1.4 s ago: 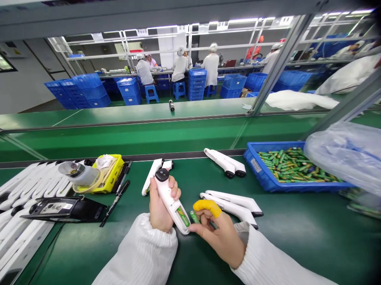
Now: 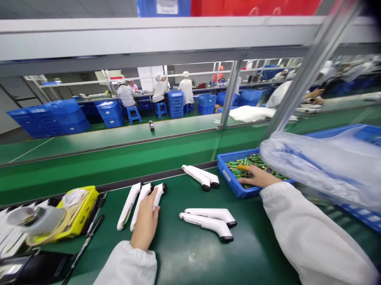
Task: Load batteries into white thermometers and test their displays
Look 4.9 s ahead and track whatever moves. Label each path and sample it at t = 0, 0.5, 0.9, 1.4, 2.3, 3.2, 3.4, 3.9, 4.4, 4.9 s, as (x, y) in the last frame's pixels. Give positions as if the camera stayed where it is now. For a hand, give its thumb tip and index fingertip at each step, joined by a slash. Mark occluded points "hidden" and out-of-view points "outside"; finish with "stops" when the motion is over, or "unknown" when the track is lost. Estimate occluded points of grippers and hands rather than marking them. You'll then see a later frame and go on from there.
white thermometer: (158, 198) (156, 209) (152, 230) (150, 233) (157, 234) (152, 241) (138, 229) (81, 238) (60, 213) (70, 212)
left hand: (160, 205)/(159, 188) (159, 197)/(164, 192) (156, 211)/(165, 200) (157, 217)/(162, 221) (158, 221)/(154, 200) (156, 231)/(150, 207) (145, 241)/(134, 206) (90, 239)/(64, 223) (76, 209)/(36, 207) (82, 215)/(54, 204)
right hand: (239, 178)/(237, 168) (235, 178)/(237, 175) (236, 176)/(239, 176) unknown

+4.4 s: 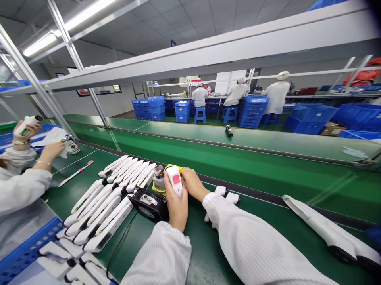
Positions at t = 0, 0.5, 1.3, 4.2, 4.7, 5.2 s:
white thermometer: (174, 182) (176, 184) (211, 248) hidden hidden hidden
white thermometer: hidden hidden hidden hidden (276, 250) (284, 257)
left hand: (182, 184)/(165, 170) (182, 191)/(170, 172) (207, 230)/(212, 256) unknown
right hand: (178, 177)/(178, 179) (183, 182)/(185, 184) (260, 203)/(245, 198) outside outside (345, 270)/(343, 268)

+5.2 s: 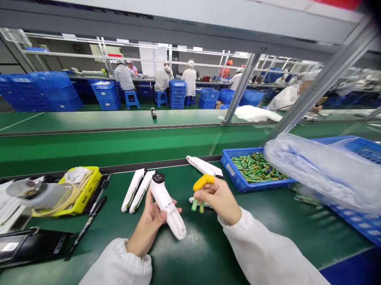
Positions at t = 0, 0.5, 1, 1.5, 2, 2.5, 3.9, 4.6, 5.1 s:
white thermometer: (168, 206) (165, 207) (164, 203) (160, 200) (166, 205) (162, 194) (164, 187) stops
white thermometer: (201, 166) (201, 166) (201, 166) (201, 166) (201, 166) (201, 166) (202, 174) (182, 201) (180, 201)
pair of green batteries: (198, 206) (178, 215) (181, 215) (178, 210) (176, 220) hidden hidden hidden hidden
pair of green batteries: hidden hidden hidden hidden hidden hidden hidden (202, 202) (196, 214)
left hand: (168, 206)/(156, 183) (166, 209)/(151, 185) (166, 207)/(150, 183) (164, 206)/(144, 182) (167, 210)/(155, 183) (162, 202)/(159, 183) (197, 177)/(198, 173) (181, 196)/(171, 180) (179, 195)/(171, 183)
right hand: (191, 193)/(197, 190) (175, 218)/(173, 218) (188, 199)/(182, 198) (185, 207)/(179, 203) (173, 231)/(174, 217) (236, 166)/(234, 161) (236, 157)/(238, 156) (195, 206)/(195, 203) (192, 216)/(189, 216)

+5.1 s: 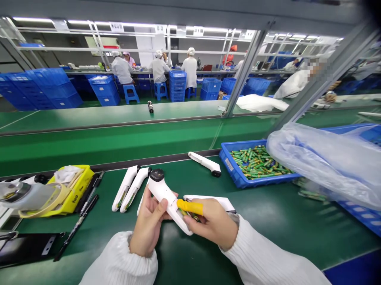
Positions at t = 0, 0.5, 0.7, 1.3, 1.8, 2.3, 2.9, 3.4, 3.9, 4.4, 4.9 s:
white thermometer: (169, 202) (169, 196) (167, 196) (170, 197) (176, 188) (168, 174) stops
white thermometer: (205, 162) (205, 162) (205, 162) (205, 162) (205, 162) (205, 162) (206, 170) (180, 198) (169, 197) (176, 204) (176, 203)
pair of green batteries: (188, 214) (193, 205) (185, 207) (181, 211) hidden hidden hidden hidden hidden hidden hidden
pair of green batteries: hidden hidden hidden hidden hidden hidden hidden (240, 179) (197, 213) (197, 212) (198, 216)
left hand: (168, 196)/(162, 181) (167, 195)/(158, 177) (166, 196)/(157, 178) (168, 194)/(160, 176) (171, 195)/(172, 177) (193, 173)/(201, 161) (198, 170)/(198, 171) (185, 201)/(176, 182) (173, 204)/(161, 180) (184, 214)/(165, 179) (180, 213)/(167, 184)
right hand: (183, 217)/(180, 216) (204, 194)/(197, 197) (192, 211)/(191, 209) (184, 211)/(190, 206) (235, 166)/(230, 160) (235, 168)/(231, 167) (238, 168)/(236, 164) (238, 165)/(231, 164) (191, 212)/(194, 213) (189, 216)/(203, 217) (195, 208)/(195, 203)

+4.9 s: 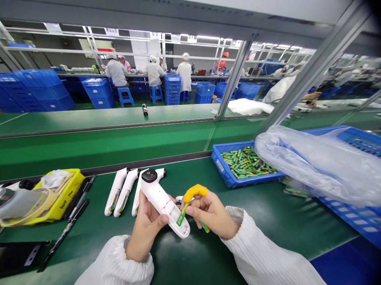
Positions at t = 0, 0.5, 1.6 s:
pair of green batteries: (186, 215) (315, 138) (195, 204)
right hand: (183, 208)/(184, 203) (319, 137)/(328, 135) (190, 193)/(190, 187)

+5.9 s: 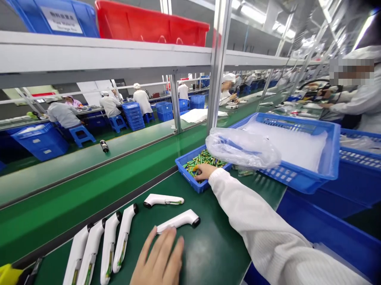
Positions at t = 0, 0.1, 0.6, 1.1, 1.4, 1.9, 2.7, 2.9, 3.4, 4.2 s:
white thermometer: (179, 221) (184, 219) (143, 246) (121, 257) (123, 255) (115, 259) (108, 257) (109, 258) (125, 258) (166, 196)
pair of green batteries: hidden hidden hidden (147, 226) (146, 255) (138, 264) (132, 261) (135, 263) (143, 268) hidden
left hand: (176, 257)/(181, 238) (177, 235)/(180, 217) (142, 245)/(147, 245) (117, 260)/(116, 233) (123, 262)/(114, 235) (119, 261)/(108, 240) (115, 263)/(102, 240) (116, 262)/(104, 240) (127, 263)/(116, 233) (117, 257)/(125, 242)
right hand: (194, 172)/(195, 171) (190, 172)/(192, 171) (189, 174)/(188, 170) (150, 216)/(147, 217) (147, 249)/(142, 248) (138, 267)/(141, 272) (134, 267)/(139, 261) (136, 266)/(146, 265) (133, 273)/(139, 262) (169, 201)/(175, 201)

